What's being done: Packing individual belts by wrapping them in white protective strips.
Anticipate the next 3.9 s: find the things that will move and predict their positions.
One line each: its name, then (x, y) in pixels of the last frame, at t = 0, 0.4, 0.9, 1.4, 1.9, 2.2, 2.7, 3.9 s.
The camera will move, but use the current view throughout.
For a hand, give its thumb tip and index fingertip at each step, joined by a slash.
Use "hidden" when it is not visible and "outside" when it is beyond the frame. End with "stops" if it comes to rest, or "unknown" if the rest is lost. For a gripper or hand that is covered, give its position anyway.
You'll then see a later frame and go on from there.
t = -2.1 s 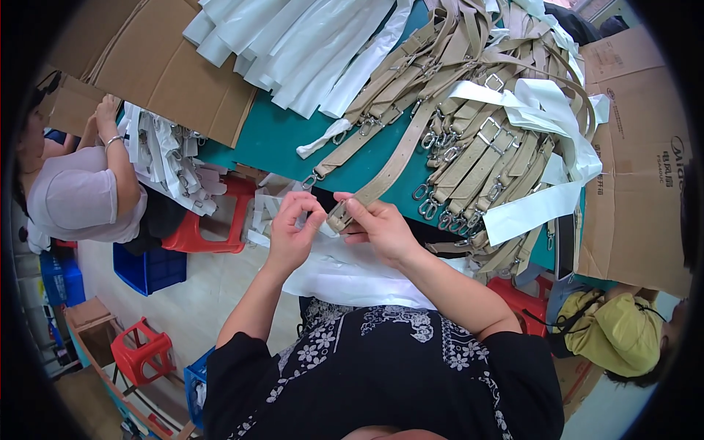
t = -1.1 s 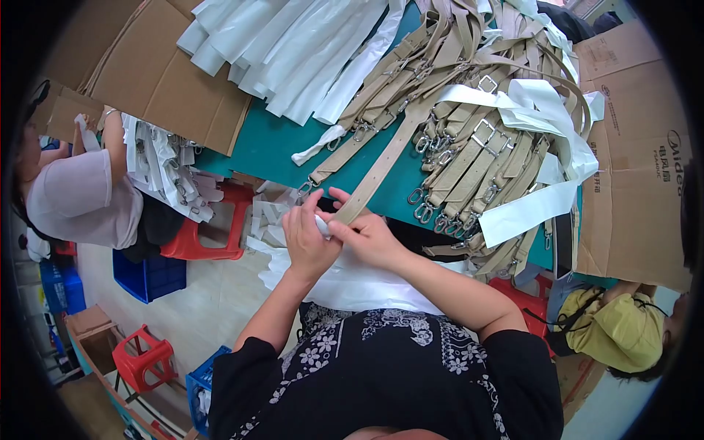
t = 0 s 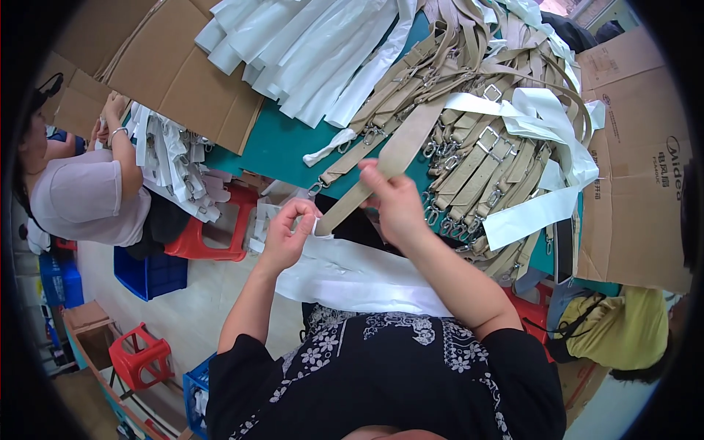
beige belt with metal clasps: (398, 152) (372, 176) (406, 191) (415, 189) (389, 176) (378, 188) (359, 202) hidden
white protective sleeve: (319, 231) (316, 227) (300, 221) (308, 222) (321, 210) (320, 218) (314, 221) (421, 281)
left hand: (314, 216)/(312, 221) (317, 213)/(318, 218) (294, 208)/(299, 209) (299, 203)/(307, 204) (343, 216)/(315, 185) (341, 219)/(325, 194) (333, 214)/(310, 190) (283, 261)/(297, 228)
right hand: (368, 171)/(357, 169) (324, 223)/(319, 211) (338, 211)/(334, 193) (333, 213)/(330, 197) (344, 189)/(344, 178) (342, 212)/(340, 179) (383, 178)/(371, 171) (543, 283)/(538, 281)

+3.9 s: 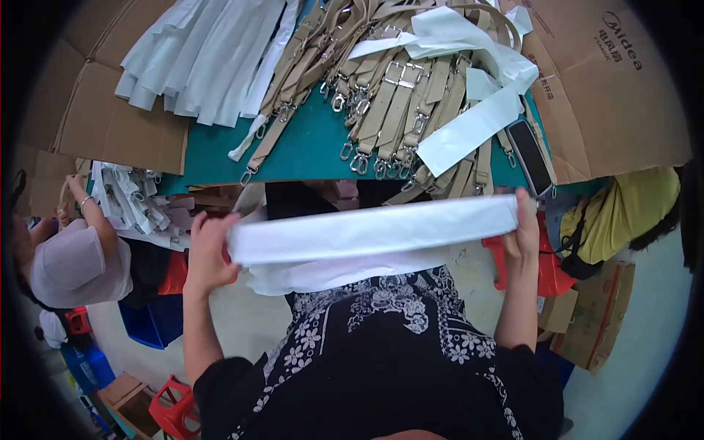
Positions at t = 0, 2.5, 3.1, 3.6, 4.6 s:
beige belt with metal clasps: hidden hidden (352, 74) (369, 68) (333, 79)
white protective sleeve: (380, 46) (133, 340) (310, 182) (325, 189) (329, 182)
right hand: (518, 197)/(513, 197) (287, 79)/(297, 82) (361, 57)/(355, 62) (375, 64)/(373, 73) (324, 138)/(329, 143)

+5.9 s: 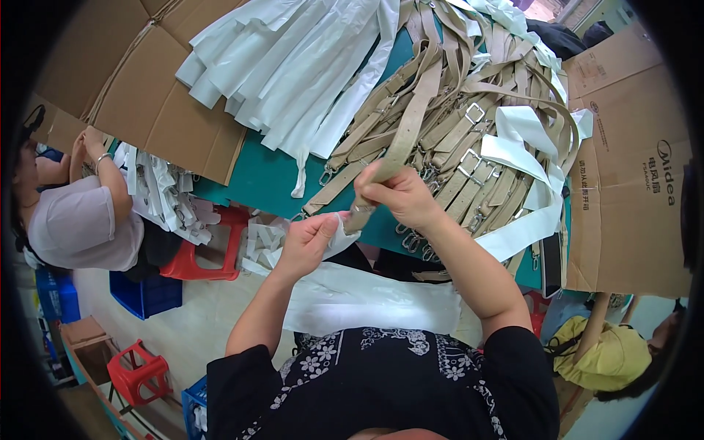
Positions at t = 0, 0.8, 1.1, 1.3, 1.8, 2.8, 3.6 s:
beige belt with metal clasps: (401, 143) (386, 154) (369, 160) (355, 185) (371, 222) (374, 279) hidden
white protective sleeve: (339, 236) (321, 231) (316, 235) (312, 234) (327, 245) (330, 285) (394, 307)
left hand: (333, 220)/(345, 220) (310, 215)/(317, 222) (304, 221)/(312, 226) (307, 219)/(318, 219) (311, 231)/(321, 229) (308, 257)/(317, 233) (308, 300)/(303, 291)
right hand: (364, 191)/(361, 186) (341, 197)/(331, 182) (382, 142)/(356, 134) (324, 227)/(310, 210) (352, 207)/(337, 204) (349, 282)/(341, 255) (509, 309)/(507, 309)

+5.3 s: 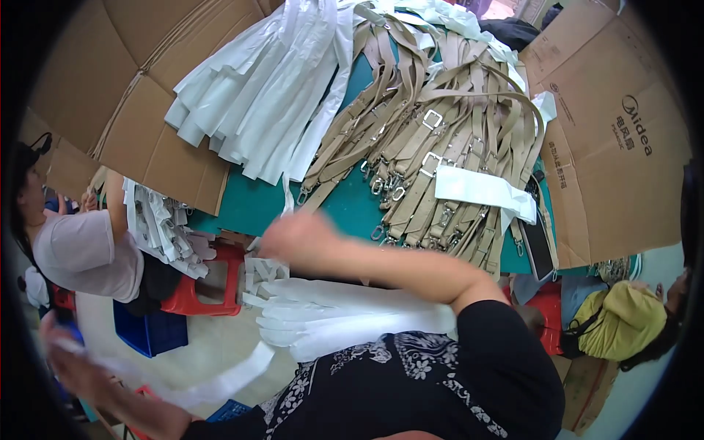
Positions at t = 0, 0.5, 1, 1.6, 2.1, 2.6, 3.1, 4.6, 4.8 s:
beige belt with metal clasps: hidden (399, 160) (447, 158) (437, 159) (395, 164) (418, 173) (435, 184) (398, 164) (400, 160)
white protective sleeve: (187, 394) (312, 256) (333, 266) (335, 268) (346, 264) (342, 269) (348, 273) (328, 251) (328, 251)
left hand: (69, 314)/(70, 293) (326, 239)/(326, 233) (347, 242)/(347, 239) (354, 240)/(355, 238) (352, 239)/(357, 239) (339, 244)/(347, 241) (345, 251)/(355, 252) (350, 269)/(326, 221) (340, 258)/(319, 216)
right hand: (280, 255)/(278, 247) (391, 183)/(386, 172) (415, 225)/(415, 213) (402, 225)/(399, 215) (367, 235)/(350, 218) (389, 245)/(370, 245) (405, 269)/(398, 269) (353, 235)/(369, 246) (348, 241)/(364, 251)

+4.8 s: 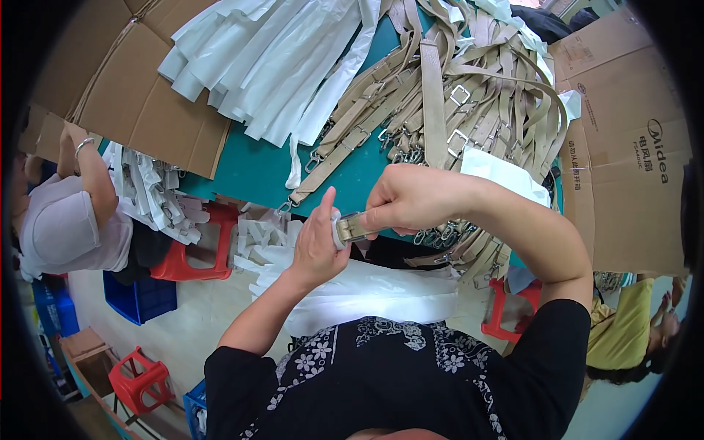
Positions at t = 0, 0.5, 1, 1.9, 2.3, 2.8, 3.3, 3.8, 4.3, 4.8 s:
beige belt with metal clasps: (433, 137) (432, 136) (431, 139) (423, 168) (338, 191) (349, 207) (356, 204) (370, 203) (378, 217) (423, 183)
white protective sleeve: (336, 229) (330, 234) (315, 234) (285, 233) (262, 234) (283, 228) (302, 221) (315, 227) (321, 227) (309, 233)
left hand: (346, 236)/(328, 190) (342, 231)/(316, 192) (356, 235)/(341, 195) (296, 236)/(264, 191) (283, 229)/(240, 193) (341, 254)/(272, 187) (316, 230)/(297, 194) (323, 243)/(301, 213) (328, 238)/(322, 242) (310, 250)/(308, 260)
right hand: (366, 225)/(380, 235) (340, 209)/(352, 229) (350, 238)/(367, 235) (331, 215)/(331, 195) (401, 175)/(376, 150) (385, 180)/(373, 166) (421, 182)/(411, 162) (439, 173)/(445, 163) (419, 233)/(425, 190) (369, 250)/(369, 229)

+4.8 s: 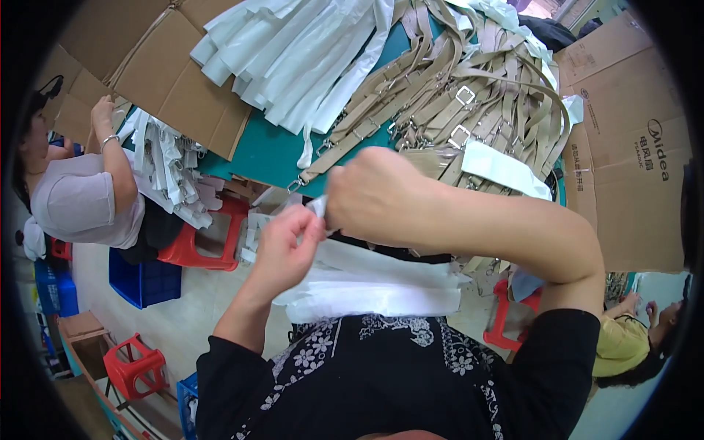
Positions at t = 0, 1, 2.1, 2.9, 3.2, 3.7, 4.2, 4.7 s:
white protective sleeve: (317, 207) (439, 283) hidden hidden hidden hidden hidden hidden
white protective sleeve: (504, 170) (504, 170) (492, 226) (436, 210) (351, 239) (379, 252) (336, 240) (315, 239)
beige belt with metal clasps: (354, 137) (354, 137) (354, 137) (354, 137) (354, 137) (354, 137) (354, 137) (379, 138)
left hand: (317, 224)/(314, 235) (302, 258)/(311, 234) (451, 276)/(496, 223) (330, 309)/(345, 285) (202, 239)/(191, 236) (301, 148)/(295, 146) (329, 238)/(336, 235) (314, 239)/(314, 237)
right hand: (372, 226)/(373, 206) (557, 301)/(552, 297) (533, 258)/(521, 251) (541, 115)/(528, 100) (511, 183)/(506, 182) (424, 234)/(424, 231) (363, 184)/(359, 176) (350, 182)/(340, 171)

